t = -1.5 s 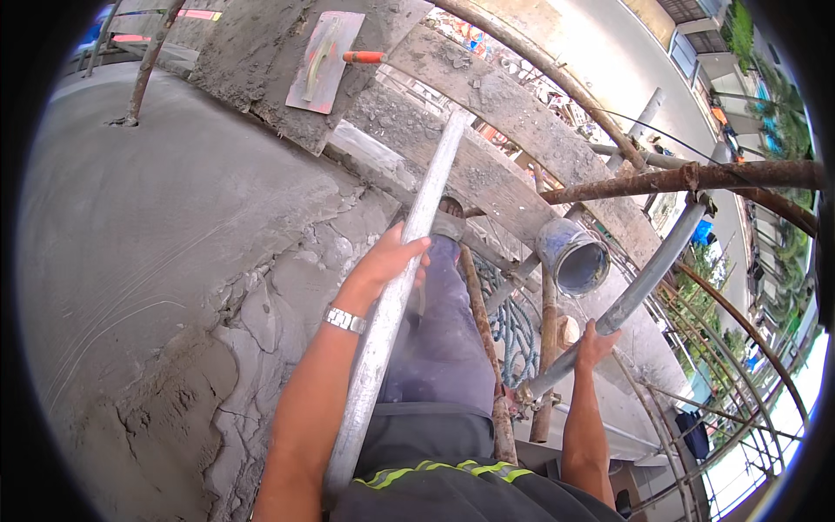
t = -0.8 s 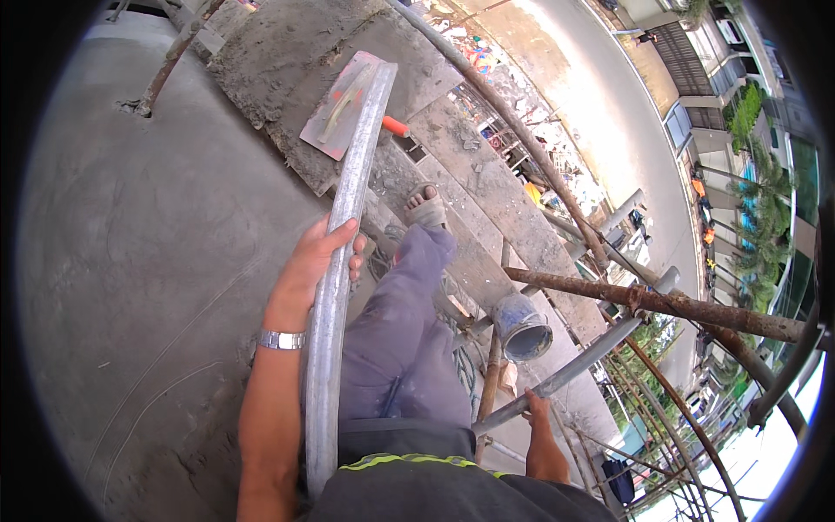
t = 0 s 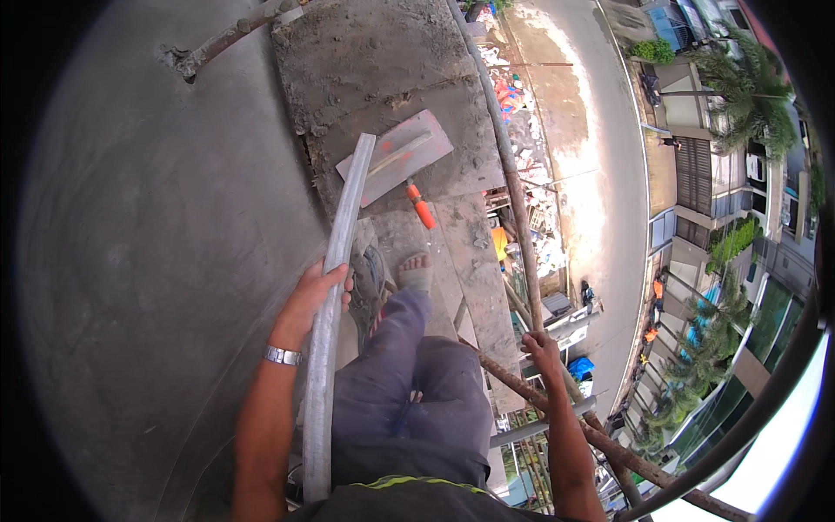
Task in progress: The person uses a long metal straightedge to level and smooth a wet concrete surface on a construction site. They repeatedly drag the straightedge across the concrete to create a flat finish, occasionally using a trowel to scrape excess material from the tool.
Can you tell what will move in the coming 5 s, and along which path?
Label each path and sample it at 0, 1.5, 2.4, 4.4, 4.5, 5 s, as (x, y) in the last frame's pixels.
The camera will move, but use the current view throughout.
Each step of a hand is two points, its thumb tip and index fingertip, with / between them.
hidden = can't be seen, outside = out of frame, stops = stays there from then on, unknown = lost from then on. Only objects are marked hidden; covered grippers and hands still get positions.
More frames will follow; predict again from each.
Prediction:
long metal straightedge: (327, 307) (392, 315) (413, 324) (407, 321) (407, 320) (394, 315)
pointed trowel with orange handle: (410, 187) (464, 189) (427, 200) (431, 202) (433, 210) (426, 203)
left hand: (347, 266)/(348, 265) (399, 290)/(402, 289) (416, 280)/(417, 282) (411, 277)/(417, 276) (403, 274)/(414, 276) (382, 257)/(401, 257)
right hand: (525, 337)/(524, 337) (496, 250)/(502, 233) (458, 255)/(458, 222) (449, 255)/(457, 228) (452, 273)/(465, 253) (449, 257)/(458, 241)

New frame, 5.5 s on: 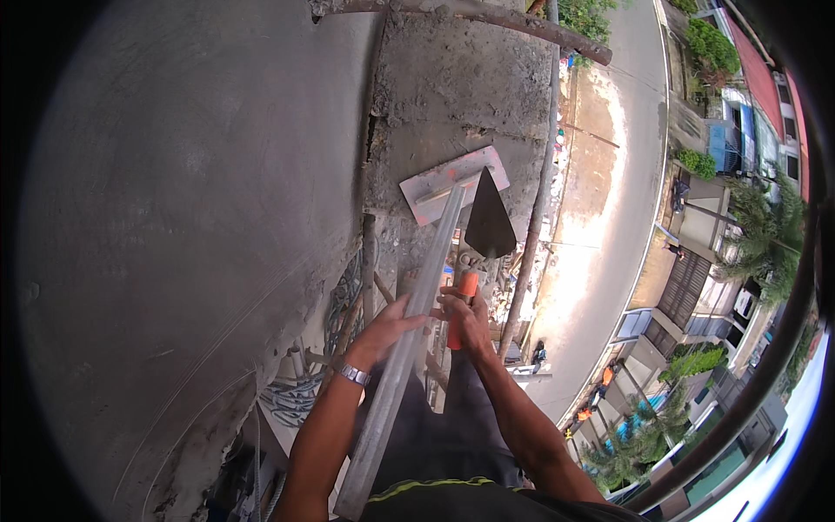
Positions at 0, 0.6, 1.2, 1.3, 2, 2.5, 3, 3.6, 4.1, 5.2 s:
long metal straightedge: (407, 342) (474, 284) (698, 235) (725, 274) (714, 408) (737, 378) (729, 394) (717, 414) (714, 414) (721, 391)
pointed trowel with orange handle: (485, 241) (582, 169) hidden (806, 362) (630, 434) (688, 414) (698, 436) (579, 483) (615, 493) (616, 482)
left hand: (426, 313)/(431, 293) (425, 427)/(426, 380) (465, 481)/(460, 462) (487, 491)/(485, 472) (519, 521)/(558, 466) (506, 479)/(524, 426) (525, 465)/(519, 423) (514, 460)/(534, 428) (528, 484)/(545, 407) (531, 446)/(526, 411)
right hand: (450, 294)/(453, 284) (514, 201)/(518, 193) (756, 383)/(760, 343) (735, 424)/(743, 395) (589, 477)/(607, 474) (626, 472)/(639, 466) (622, 487)/(636, 481) outside outside outside/(599, 520)

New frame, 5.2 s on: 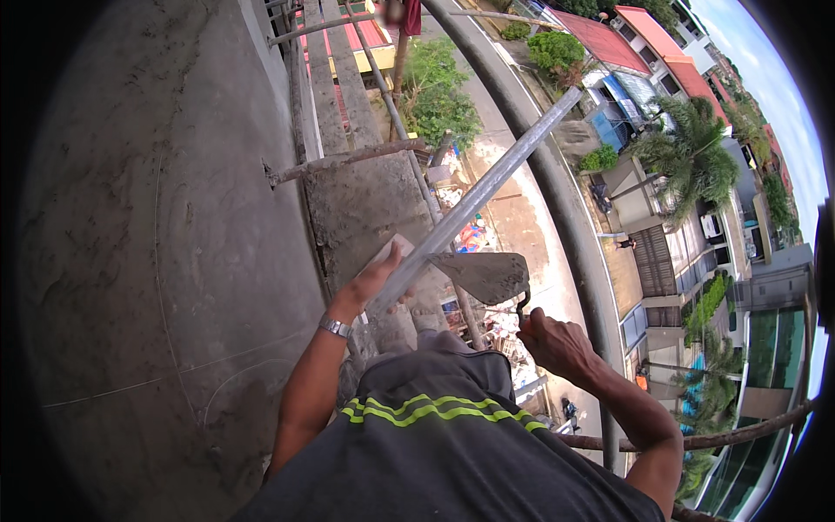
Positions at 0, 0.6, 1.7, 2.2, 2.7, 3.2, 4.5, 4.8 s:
long metal straightedge: (475, 198) (489, 189) (500, 179) (497, 178) (494, 177) (491, 173) (506, 167) (505, 166)
pointed trowel with orange handle: (498, 281) (531, 227) (525, 220) (532, 231) (547, 222) (525, 228) (542, 189) (551, 184)
left hand: (393, 244)/(415, 271) (416, 278)/(405, 259) (408, 271)/(399, 255) unknown
right hand: (527, 331)/(539, 324) (533, 288)/(548, 286) (530, 278)/(545, 278) (542, 292)/(558, 288) (557, 282)/(569, 278) (529, 289)/(544, 288) (554, 233)/(566, 235) (563, 233)/(576, 233)

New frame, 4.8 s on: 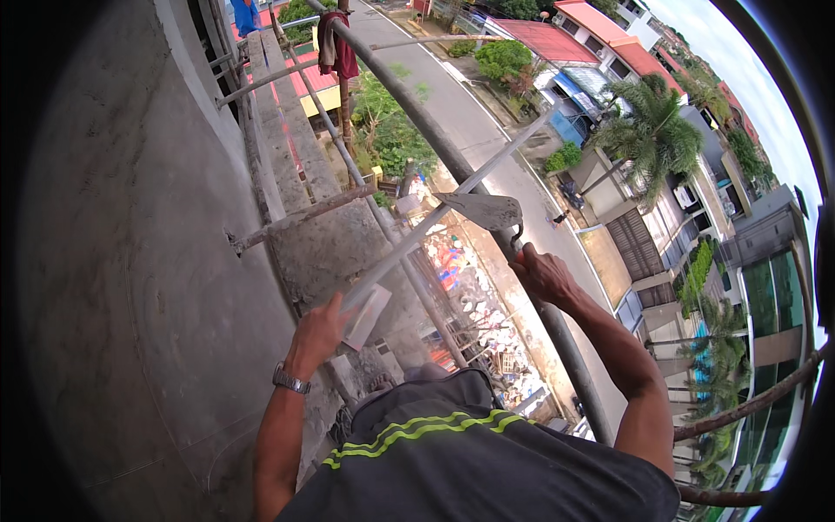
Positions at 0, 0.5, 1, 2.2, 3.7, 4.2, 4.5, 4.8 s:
long metal straightedge: (444, 207) (445, 204) (441, 201) (426, 258) (412, 263) (421, 262) (438, 248) (452, 233)
pointed trowel with orange handle: (496, 214) (517, 183) (546, 168) (523, 220) (473, 246) (516, 221) (483, 245) (459, 284)
left hand: (347, 315)/(337, 302) (335, 307)/(326, 293) (332, 303)/(323, 285) (302, 407)/(292, 389) (300, 408)/(287, 389) (308, 402)/(297, 388) (347, 376)/(335, 367) (372, 349)/(361, 338)
right hand: (515, 261)/(529, 258) (527, 231)/(540, 232) (539, 215)/(552, 216) (532, 269)/(544, 269) (493, 296)/(510, 293) (510, 270)/(522, 281) (487, 300)/(502, 299) (475, 333)/(492, 330)

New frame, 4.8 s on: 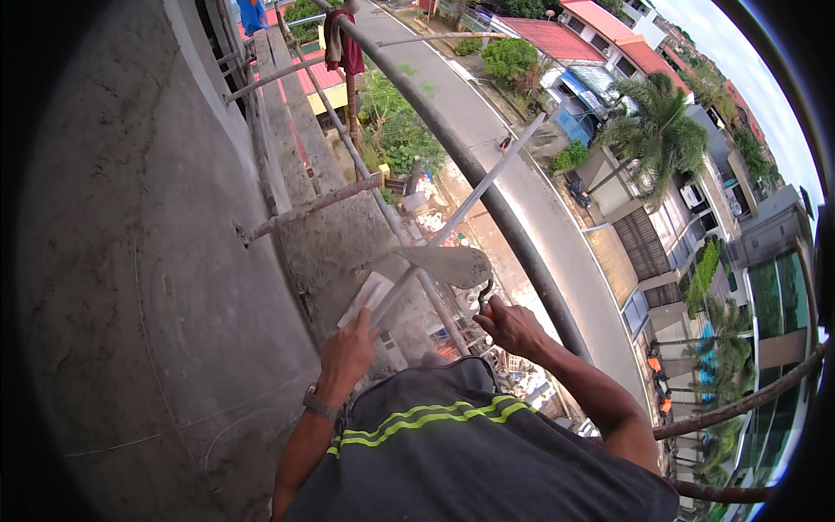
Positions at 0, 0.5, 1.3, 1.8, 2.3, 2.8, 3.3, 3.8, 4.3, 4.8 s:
long metal straightedge: (455, 218) (452, 223) (451, 258) (371, 150) (436, 212) (463, 245) (460, 241) stops
pointed trowel with orange handle: (462, 269) (546, 205) (464, 166) (418, 49) (568, 182) (484, 291) (545, 217) (538, 221) (530, 199) (533, 179)
left hand: (375, 332)/(365, 320) (382, 331)/(367, 324) (277, 290)/(244, 259) (418, 293)/(404, 247) (382, 346)/(375, 323) (398, 347)/(391, 324) (387, 341)/(382, 317) (384, 341)/(383, 315) (380, 338)/(377, 313) (377, 340)/(376, 315)
right hand: (478, 318)/(495, 315) (526, 248)/(536, 264) (487, 255)/(502, 238) (366, 100)/(369, 104) (524, 211)/(533, 218) (500, 337)/(509, 328) (536, 272)/(548, 266) (535, 273)/(547, 271) (534, 245)/(546, 243) (530, 226)/(538, 224)

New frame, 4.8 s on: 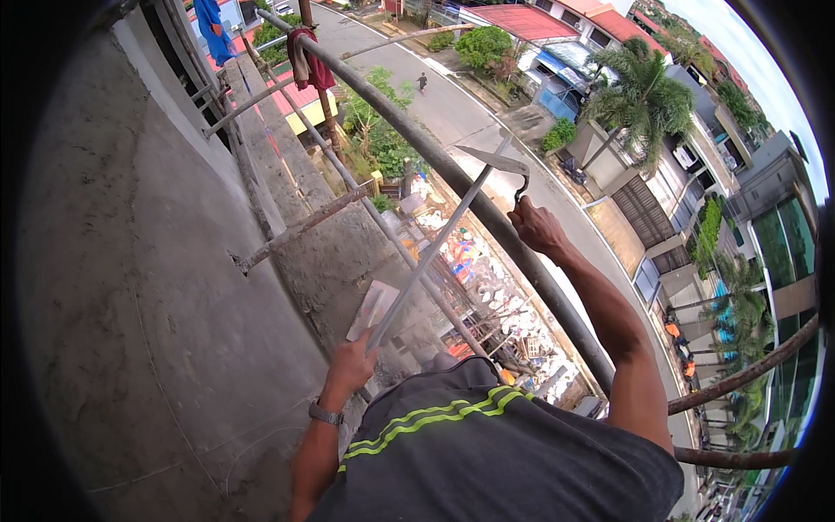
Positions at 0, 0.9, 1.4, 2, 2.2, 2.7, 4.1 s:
long metal straightedge: (437, 241) (423, 268) (422, 268) (420, 269) (417, 268) (412, 274) (405, 273)
pointed trowel with orange handle: (509, 166) (512, 203) (503, 192) (498, 199) (503, 181) (474, 203) (460, 175)
left hand: (375, 349)/(372, 325) (375, 400)/(368, 373) (374, 396)/(367, 369) (376, 395)/(369, 370) (378, 396)/(371, 375) (379, 402)/(376, 395) (369, 403)/(366, 397)
right hand: (513, 214)/(522, 210) (503, 254)/(511, 249) (491, 252)/(499, 247) (486, 248)/(493, 244) (481, 232)/(491, 228) (450, 254)/(460, 250) (448, 235)/(456, 231)

